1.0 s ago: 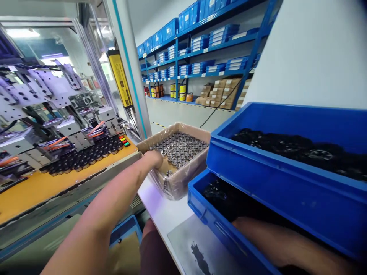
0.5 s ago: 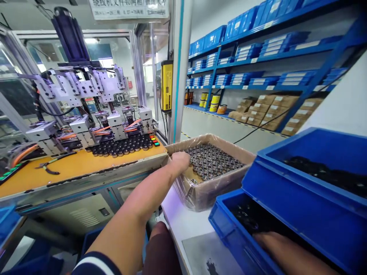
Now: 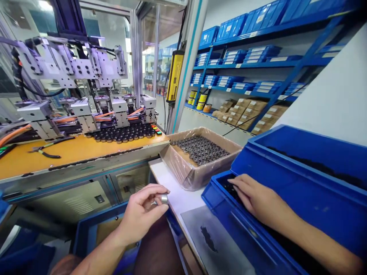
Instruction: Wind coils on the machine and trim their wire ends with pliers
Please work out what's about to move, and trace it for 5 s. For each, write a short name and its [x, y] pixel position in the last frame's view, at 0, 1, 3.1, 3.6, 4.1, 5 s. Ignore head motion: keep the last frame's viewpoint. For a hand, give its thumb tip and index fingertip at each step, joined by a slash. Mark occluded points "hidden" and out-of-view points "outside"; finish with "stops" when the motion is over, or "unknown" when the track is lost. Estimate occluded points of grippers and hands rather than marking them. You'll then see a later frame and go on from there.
silver metal stator core: [163, 199] [181, 219] [167, 232] [167, 228] [163, 244] outside
black plastic end cap: hidden [186, 220] [163, 230] [163, 228] [159, 244] outside
black plastic end cap: hidden hidden hidden [187, 218] [171, 245] outside
left hand: [166, 206]/[167, 193] [190, 237]/[185, 210] [177, 264]/[179, 222] [181, 247]/[175, 217] [176, 266]/[168, 233] outside

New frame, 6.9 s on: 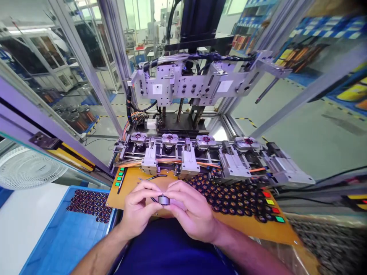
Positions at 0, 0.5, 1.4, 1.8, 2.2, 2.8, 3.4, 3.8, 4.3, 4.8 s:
black-handled cutting pliers: [147, 179] [147, 179] [147, 179] [147, 193] [146, 198] [161, 147] [149, 133] stops
silver metal stator core: [164, 200] [205, 205] hidden hidden hidden hidden hidden hidden hidden hidden
black plastic end cap: [169, 201] [205, 205] hidden hidden hidden hidden hidden hidden hidden hidden
left hand: [162, 203]/[163, 195] [158, 201]/[156, 196] [148, 213]/[147, 208] [146, 194]/[150, 187] [141, 201]/[153, 194] [146, 200]/[146, 195] [140, 198]/[143, 202] [142, 198]/[144, 198] stops
right hand: [168, 203]/[161, 198] [211, 220]/[204, 210] [156, 199]/[157, 182] [152, 203]/[148, 192] [154, 186]/[138, 209] [153, 143]/[154, 148] [132, 134]/[140, 134] [135, 134]/[140, 135] [137, 133]/[141, 138] [137, 135]/[140, 139]

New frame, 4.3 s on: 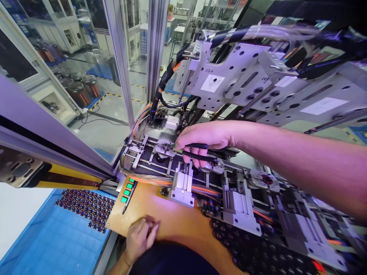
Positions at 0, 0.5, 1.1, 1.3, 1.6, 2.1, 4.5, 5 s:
black-handled cutting pliers: [190, 151] [189, 151] [278, 168] [275, 171] [265, 167] [262, 167] outside outside
left hand: [155, 228]/[156, 228] [154, 227]/[155, 229] [151, 223]/[154, 226] [156, 222]/[153, 224] [158, 221]/[155, 220] [157, 221]/[156, 220] unknown
right hand: [175, 149]/[182, 161] [174, 150]/[180, 161] [263, 173]/[268, 177] [258, 174]/[273, 180] [249, 168]/[263, 178] [246, 167]/[257, 175] outside outside

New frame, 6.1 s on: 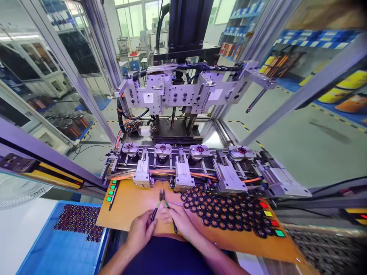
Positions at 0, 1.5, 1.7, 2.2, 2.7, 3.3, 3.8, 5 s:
copper-wound stator coil: [130, 147] hidden [127, 148] [125, 201] [133, 208] [136, 205] [138, 200] [138, 200]
copper-wound stator coil: [163, 147] hidden hidden [161, 148] [159, 148] [146, 208] [147, 201] [147, 201]
copper-wound stator coil: [200, 149] [200, 149] [200, 149] [200, 149] [200, 149] [200, 149] [200, 149] [174, 163]
copper-wound stator coil: [241, 150] [241, 150] [241, 150] [241, 150] [241, 150] [241, 150] hidden [250, 153]

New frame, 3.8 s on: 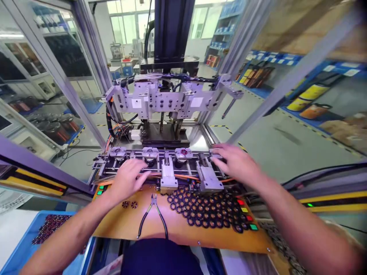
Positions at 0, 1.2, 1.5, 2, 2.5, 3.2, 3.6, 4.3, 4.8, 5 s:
copper-wound stator coil: [126, 204] [126, 204] [126, 204] [126, 208] [127, 211] [120, 215] stops
copper-wound stator coil: [134, 205] [134, 205] [134, 205] [134, 205] [130, 209] [125, 206] stops
copper-wound stator coil: [183, 151] [159, 167] [123, 227] [125, 222] [127, 218] hidden hidden hidden hidden hidden
copper-wound stator coil: hidden [226, 157] [146, 227] hidden hidden hidden hidden hidden hidden hidden
unwound black-capped stator core: hidden hidden hidden hidden [175, 205] [141, 221] [130, 209] [122, 153] stops
left hand: [148, 175]/[148, 170] [160, 179]/[161, 177] [124, 230]/[125, 230] [142, 216]/[139, 203] [135, 219]/[128, 204] [139, 229]/[139, 216] [128, 224]/[124, 212] [133, 217]/[132, 207] [132, 217]/[131, 206] [136, 220]/[131, 205]
right hand: [211, 160]/[209, 156] [221, 165]/[223, 165] [149, 228]/[145, 230] [177, 232]/[171, 228] [176, 213]/[172, 210] [141, 224]/[138, 226] [127, 210]/[125, 212] [122, 155]/[120, 157] [121, 155]/[120, 158] [126, 157]/[121, 159]

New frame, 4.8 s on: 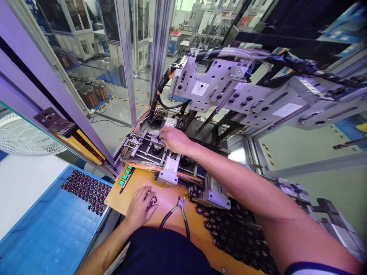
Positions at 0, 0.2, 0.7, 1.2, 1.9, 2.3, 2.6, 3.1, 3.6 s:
unwound black-capped stator core: hidden hidden hidden [224, 233] [205, 240] [198, 234] [216, 165] [200, 147] [200, 145]
left hand: [156, 205]/[157, 195] [159, 210]/[158, 194] [161, 161]/[160, 142] [170, 153]/[170, 136] [203, 246]/[209, 229] [191, 238]/[202, 229] [160, 206]/[161, 196] [147, 195]/[147, 187] [147, 194]/[147, 187]
right hand: [163, 139]/[160, 142] [168, 144]/[160, 144] [225, 200]/[219, 187] [225, 243]/[219, 232] [210, 249]/[206, 247] [201, 241]/[197, 242] [214, 171]/[209, 172] [202, 151]/[198, 153] [203, 150]/[199, 152]

